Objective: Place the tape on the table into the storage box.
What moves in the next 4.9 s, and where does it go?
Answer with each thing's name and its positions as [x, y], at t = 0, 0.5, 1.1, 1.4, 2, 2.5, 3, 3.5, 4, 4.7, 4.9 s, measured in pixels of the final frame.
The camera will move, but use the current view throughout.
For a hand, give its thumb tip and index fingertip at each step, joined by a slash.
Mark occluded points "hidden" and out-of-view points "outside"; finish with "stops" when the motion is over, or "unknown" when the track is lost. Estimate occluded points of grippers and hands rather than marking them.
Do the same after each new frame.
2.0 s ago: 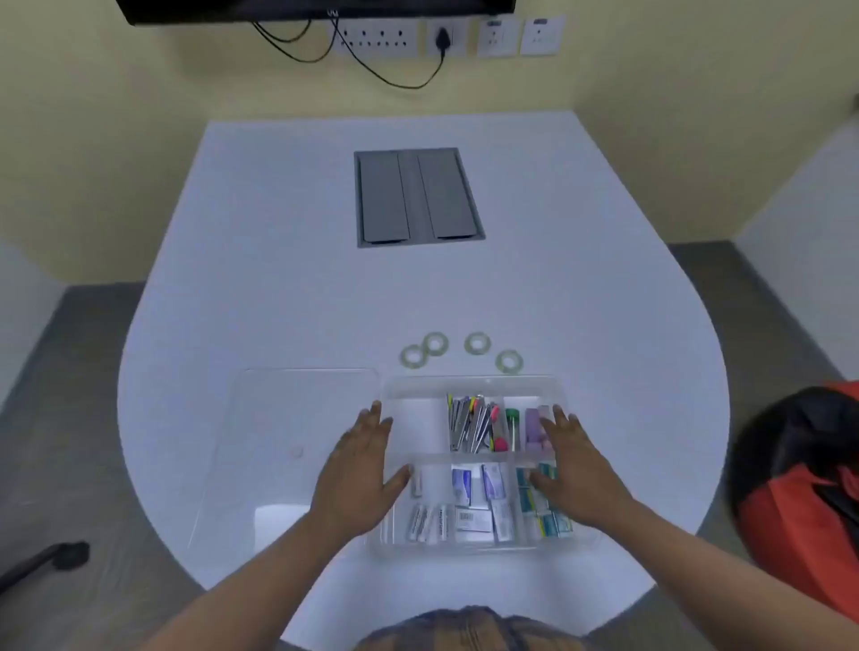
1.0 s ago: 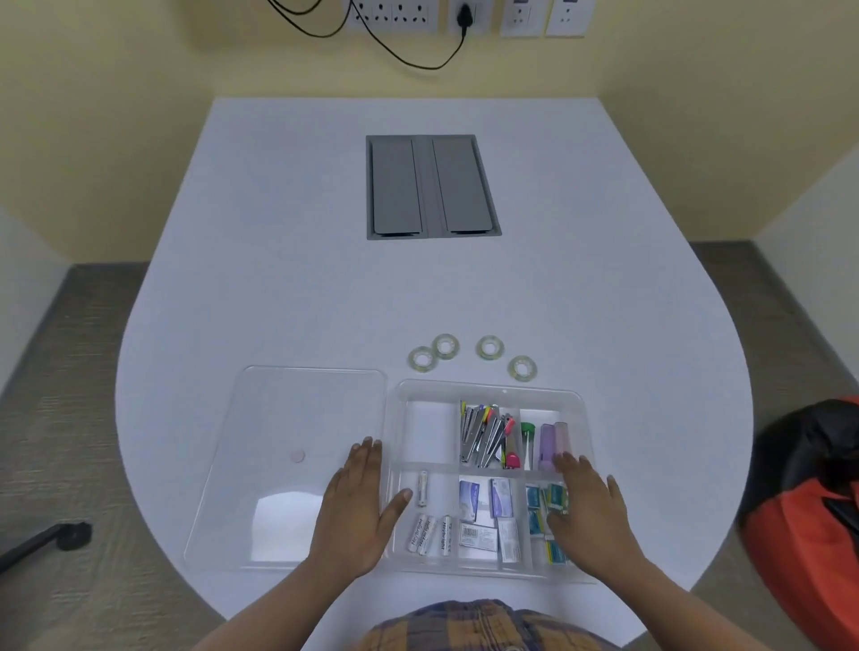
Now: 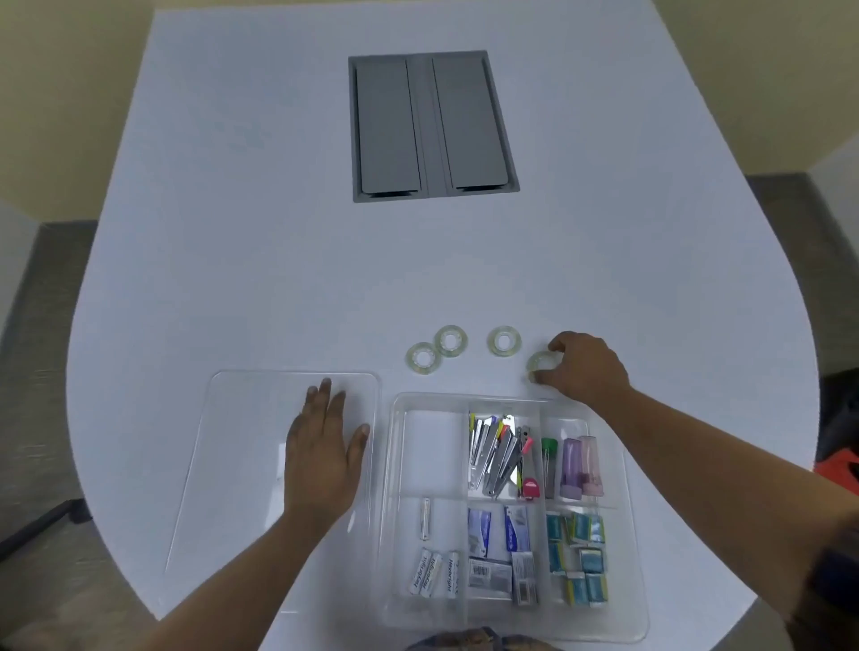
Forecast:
clear tape roll: [544, 366] [504, 346] [433, 448] [431, 453] stops
clear tape roll: [503, 341] [503, 341] [503, 341] [503, 341] [503, 341] [505, 340] [501, 344] [433, 435] [440, 467] [441, 475] [441, 475]
left hand: [361, 423]/[340, 393] [368, 458]/[334, 416] [367, 458]/[335, 415] [368, 458]/[335, 415] [367, 458]/[335, 416] [367, 458]/[336, 419] [368, 458]/[335, 417] [373, 461]/[330, 414] stops
right hand: [528, 378]/[550, 351] [493, 362]/[506, 336] [439, 463]/[435, 451] [453, 467]/[445, 466] [444, 415]/[445, 406] [499, 361]/[510, 318] [492, 363]/[499, 329] [435, 458]/[421, 411] [446, 475]/[428, 446] [466, 357]/[453, 306] [461, 360]/[446, 320]

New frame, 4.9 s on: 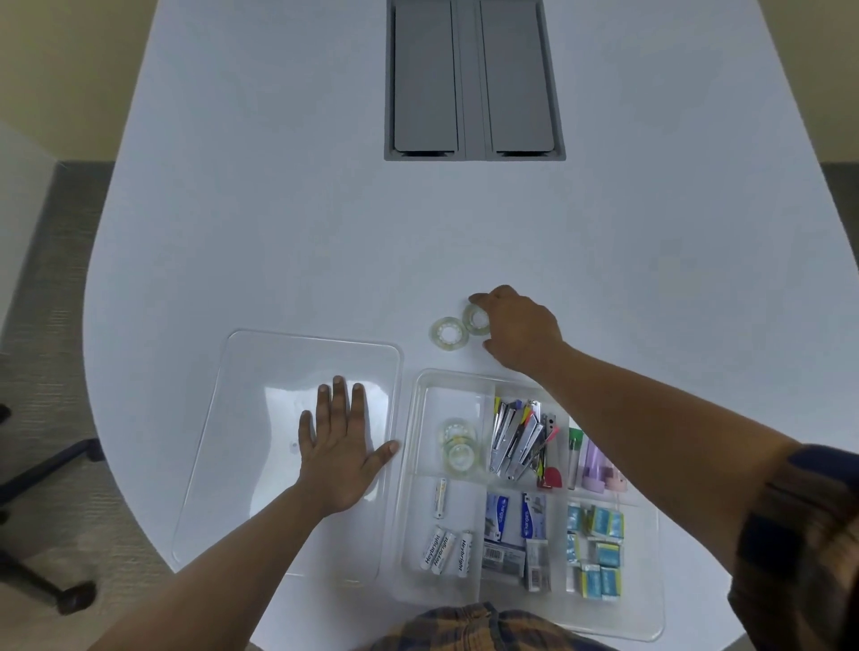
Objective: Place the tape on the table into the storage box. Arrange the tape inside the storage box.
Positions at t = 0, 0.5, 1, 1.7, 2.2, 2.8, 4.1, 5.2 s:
clear tape roll: [479, 318] [486, 318] [445, 441] [431, 443] stops
clear tape roll: [450, 334] [450, 334] [450, 334] [450, 334] [450, 334] [456, 330] [458, 425] [450, 435]
left hand: [395, 438]/[351, 384] [394, 438]/[351, 385] [393, 440]/[351, 385] [393, 439]/[353, 384] [394, 439]/[351, 384] [394, 439]/[351, 384] [393, 438]/[350, 383] [384, 478]/[339, 429]
right hand: [489, 339]/[476, 296] [481, 338]/[490, 304] [445, 465]/[438, 418] [465, 385]/[455, 366] [459, 361]/[452, 312] [455, 358]/[459, 314] [471, 460]/[464, 423] [446, 442]/[451, 422]

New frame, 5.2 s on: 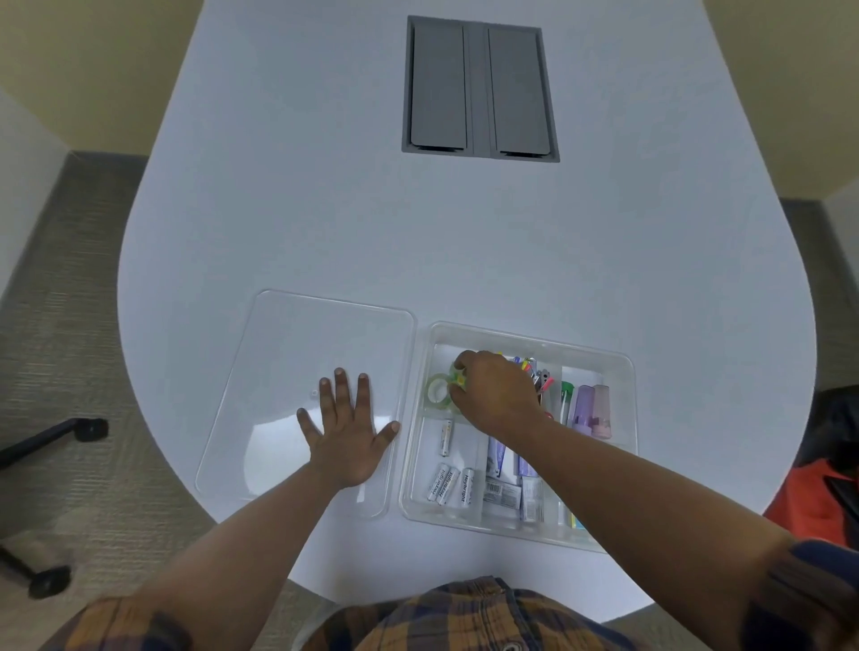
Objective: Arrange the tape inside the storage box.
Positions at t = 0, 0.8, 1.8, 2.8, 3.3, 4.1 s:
clear tape roll: [438, 391] [438, 391] hidden hidden hidden [460, 362]
left hand: [396, 418]/[356, 374] [475, 460]/[420, 373] [439, 394]/[451, 383] [438, 351]/[444, 350] [457, 379]/[464, 366] [443, 367]/[455, 364]
right hand: [454, 382]/[458, 368] [456, 394]/[470, 378] [487, 404]/[483, 392] [493, 429]/[485, 405] stops

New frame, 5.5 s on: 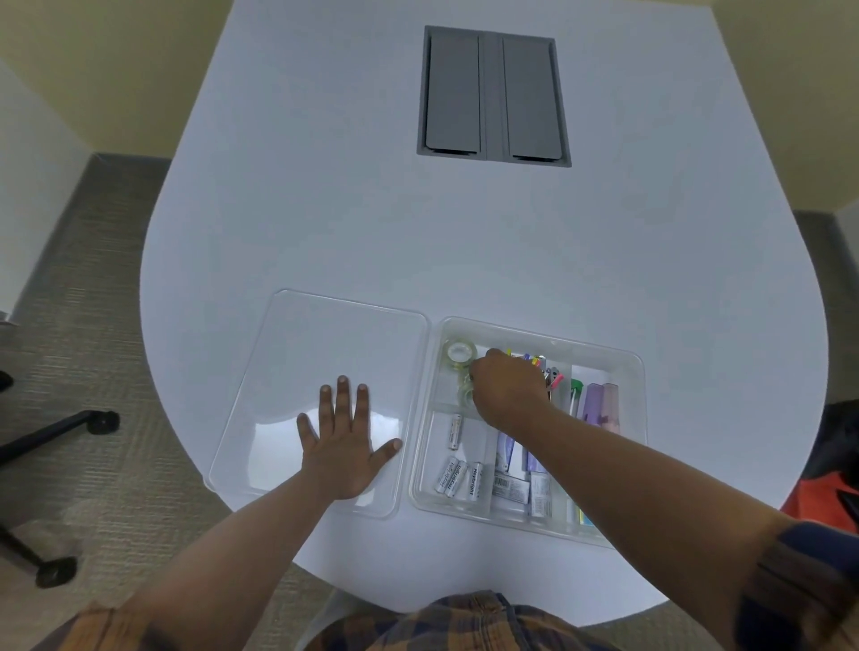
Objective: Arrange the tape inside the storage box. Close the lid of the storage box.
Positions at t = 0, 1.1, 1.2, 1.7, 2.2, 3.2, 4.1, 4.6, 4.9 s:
clear plastic lid: [322, 400] [322, 400] [322, 400] [322, 400] [322, 400] [322, 400] [375, 312] [426, 321] [489, 321]
left hand: [397, 437]/[354, 385] [397, 438]/[359, 386] [397, 438]/[359, 386] [397, 438]/[359, 385] [398, 438]/[360, 386] [405, 463]/[374, 406] [281, 336]/[334, 298] [332, 290]/[394, 285] [374, 265]/[423, 239]
right hand: [487, 387]/[478, 378] [489, 390]/[482, 378] [491, 385]/[481, 368] [488, 389]/[463, 355] [482, 380]/[471, 371] [478, 466]/[489, 414] [542, 381]/[567, 313] [561, 357]/[585, 300] [622, 355]/[627, 342]

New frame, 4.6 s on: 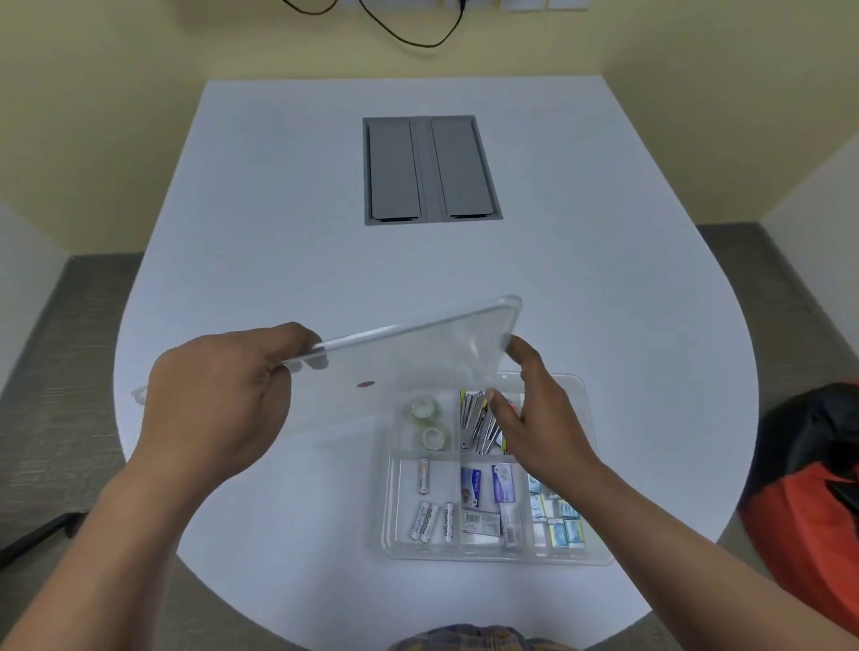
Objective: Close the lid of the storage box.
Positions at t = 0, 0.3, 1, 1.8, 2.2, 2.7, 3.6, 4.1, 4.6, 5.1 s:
clear plastic lid: [362, 376] [419, 367] [506, 455] [494, 463] [493, 463] [496, 464] [492, 455] [487, 446] [488, 451] [483, 423]
clear compartment storage box: [493, 463] [493, 463] [493, 463] [493, 463] [493, 463] [493, 463] [493, 463] [487, 449] [487, 455] [483, 427]
left hand: [263, 363]/[319, 351] [299, 338]/[338, 311] [389, 462]/[386, 459] [388, 458]/[387, 462] [388, 458]/[391, 465] [475, 461]/[423, 377] [462, 449]/[414, 364] [456, 438]/[411, 351] [421, 544]/[437, 409] [425, 513]/[434, 386]
right hand: [489, 390]/[501, 338] [534, 381]/[533, 369] [618, 461]/[616, 429] [596, 477]/[599, 454] [597, 476]/[594, 477] [528, 455]/[552, 384] [520, 421]/[556, 361] [525, 429]/[558, 367] [579, 552]/[554, 418] [561, 498]/[541, 387]

